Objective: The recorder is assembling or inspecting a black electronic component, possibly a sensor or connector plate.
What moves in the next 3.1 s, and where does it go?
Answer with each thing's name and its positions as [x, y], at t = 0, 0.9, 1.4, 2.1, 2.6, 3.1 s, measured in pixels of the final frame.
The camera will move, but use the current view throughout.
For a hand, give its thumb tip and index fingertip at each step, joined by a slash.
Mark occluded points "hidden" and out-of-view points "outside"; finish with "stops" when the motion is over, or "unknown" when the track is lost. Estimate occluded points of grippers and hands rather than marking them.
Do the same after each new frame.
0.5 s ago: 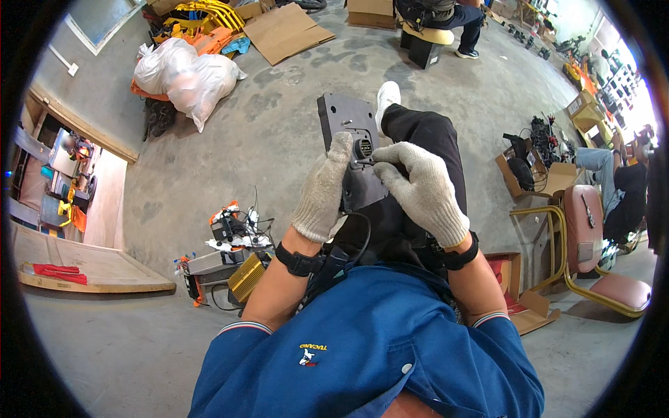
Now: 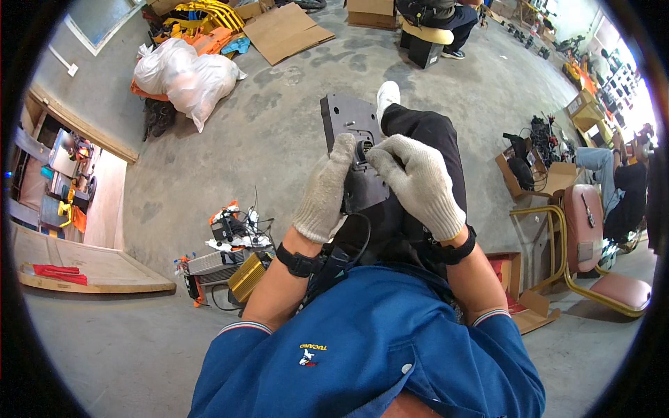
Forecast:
right hand: [374, 158]/[379, 158] [372, 155]/[379, 150] [377, 161]/[386, 163] [380, 163]/[383, 162] [382, 163]/[387, 164] [385, 167]/[386, 158]

